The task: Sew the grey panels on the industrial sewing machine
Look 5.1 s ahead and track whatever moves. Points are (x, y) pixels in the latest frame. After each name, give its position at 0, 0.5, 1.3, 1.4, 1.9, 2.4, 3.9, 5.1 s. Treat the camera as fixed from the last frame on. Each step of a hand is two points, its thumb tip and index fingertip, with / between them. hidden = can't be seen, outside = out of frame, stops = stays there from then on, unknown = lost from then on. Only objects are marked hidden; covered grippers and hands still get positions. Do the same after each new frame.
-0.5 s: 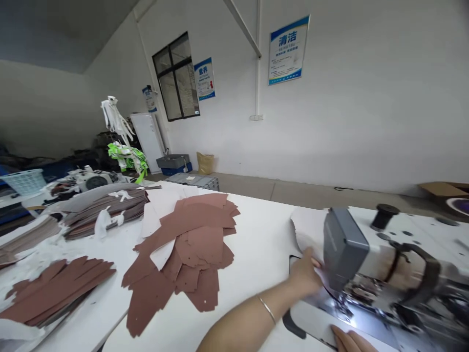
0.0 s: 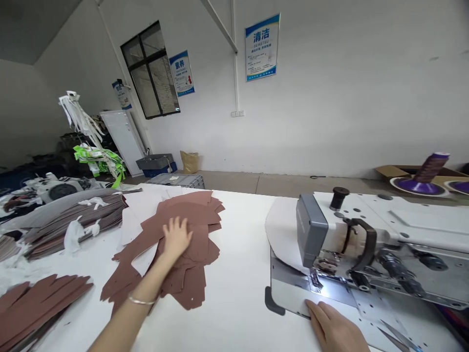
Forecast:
grey panel with brown reverse: (178, 218) (189, 209) (275, 311) (275, 307) (273, 278) (266, 266) (264, 268) (263, 264)
left hand: (196, 233)/(196, 223) (180, 205)/(182, 202) (249, 265)/(245, 255) (241, 259)/(235, 244) (301, 305)/(316, 295) (305, 296)/(312, 296) (310, 295)/(321, 291) (310, 290)/(319, 286)
right hand: (312, 312)/(305, 305) (312, 307)/(305, 302) (290, 316)/(284, 308) (306, 321)/(294, 310) (318, 319)/(324, 311) (330, 306)/(324, 310) (326, 314)/(317, 303) (324, 305)/(316, 297)

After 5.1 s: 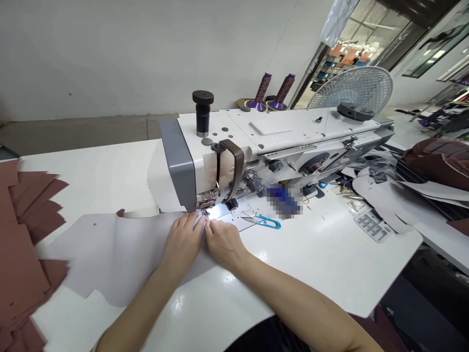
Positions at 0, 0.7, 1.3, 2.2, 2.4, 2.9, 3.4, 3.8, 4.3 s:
grey panel with brown reverse: (132, 254) (128, 253) (127, 248) (129, 218) (132, 210) (136, 192) (139, 187) (138, 183) (137, 183)
left hand: (199, 229)/(205, 218) (198, 228)/(204, 218) (197, 229)/(201, 219) (194, 229)/(201, 222) (199, 235)/(205, 223) (195, 230)/(203, 222) (195, 230)/(204, 223) (191, 227)/(203, 217) (189, 225)/(200, 215)

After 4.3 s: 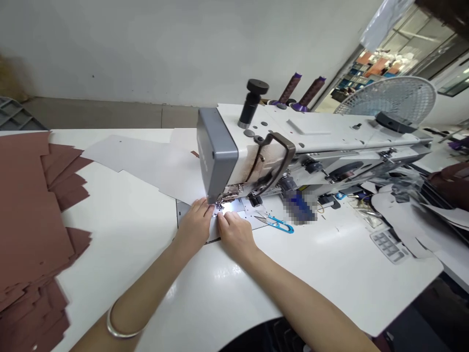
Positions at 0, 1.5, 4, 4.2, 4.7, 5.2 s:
grey panel with brown reverse: (159, 167) (140, 203) (221, 310) (215, 306) (211, 299) (210, 292)
right hand: (222, 222)/(219, 220) (222, 219)/(221, 221) (229, 229)/(223, 228) (226, 228)/(221, 227) (224, 223)/(220, 220) (224, 222)/(221, 224)

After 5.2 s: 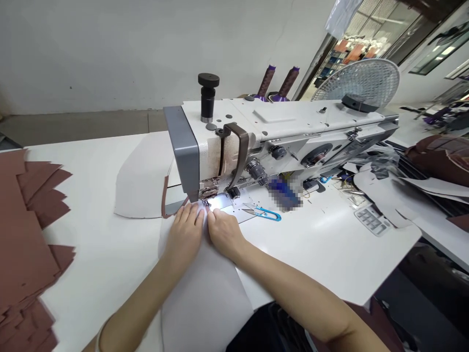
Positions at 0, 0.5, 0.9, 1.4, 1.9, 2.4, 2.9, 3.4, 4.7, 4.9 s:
grey panel with brown reverse: (202, 288) (201, 282) (199, 275) (193, 263) (185, 246) (179, 230) (169, 217) (168, 211) (168, 203) (165, 202)

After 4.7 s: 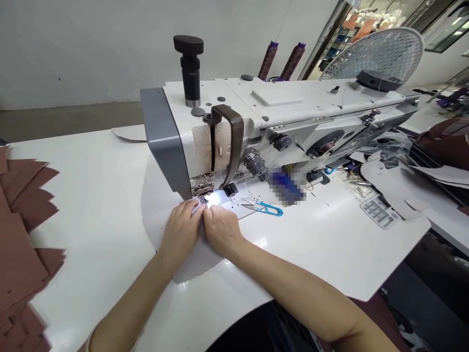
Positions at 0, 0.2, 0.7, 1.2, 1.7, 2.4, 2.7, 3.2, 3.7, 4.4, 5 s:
grey panel with brown reverse: (161, 200) (158, 199) (159, 196) (161, 194) (161, 192) (158, 187) (153, 180) (153, 169) (151, 170) (149, 172) (153, 168)
left hand: (198, 217)/(206, 207) (197, 216)/(205, 206) (195, 215)/(204, 206) (195, 217)/(205, 207) (196, 218)/(204, 213) (188, 214)/(198, 204) (184, 212)/(197, 201) (183, 213)/(194, 202) (187, 213)/(194, 201) (181, 215)/(187, 206) (181, 213)/(182, 199)
right hand: (210, 216)/(207, 220) (210, 217)/(206, 219) (209, 218)/(205, 218) (208, 217)/(203, 216) (207, 217)/(204, 219) (210, 216)/(205, 218) (210, 216)/(205, 217) (206, 214)/(205, 213) (202, 215)/(200, 212) (201, 219)/(197, 215) (197, 232)/(194, 226)

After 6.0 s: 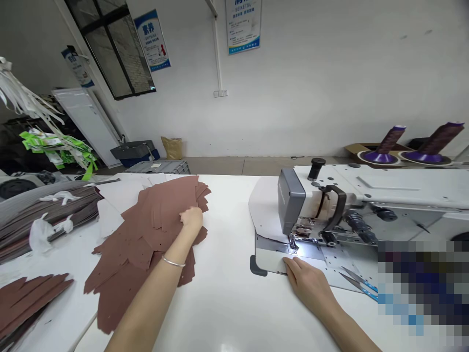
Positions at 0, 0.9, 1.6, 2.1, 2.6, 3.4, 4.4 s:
grey panel with brown reverse: (169, 205) (244, 244) (231, 253) (226, 253) (224, 255) (224, 253) (224, 251)
left hand: (201, 208)/(195, 206) (288, 289)/(294, 294) (274, 261)/(285, 252) (279, 252)/(287, 246) (279, 254)/(296, 250) (280, 253)/(295, 250) (283, 250)/(294, 248)
right hand: (289, 263)/(284, 263) (294, 271)/(299, 281) (306, 275)/(301, 273) (299, 260)/(301, 267) (301, 263)/(300, 270) (301, 265)/(297, 266) (300, 262)/(296, 263)

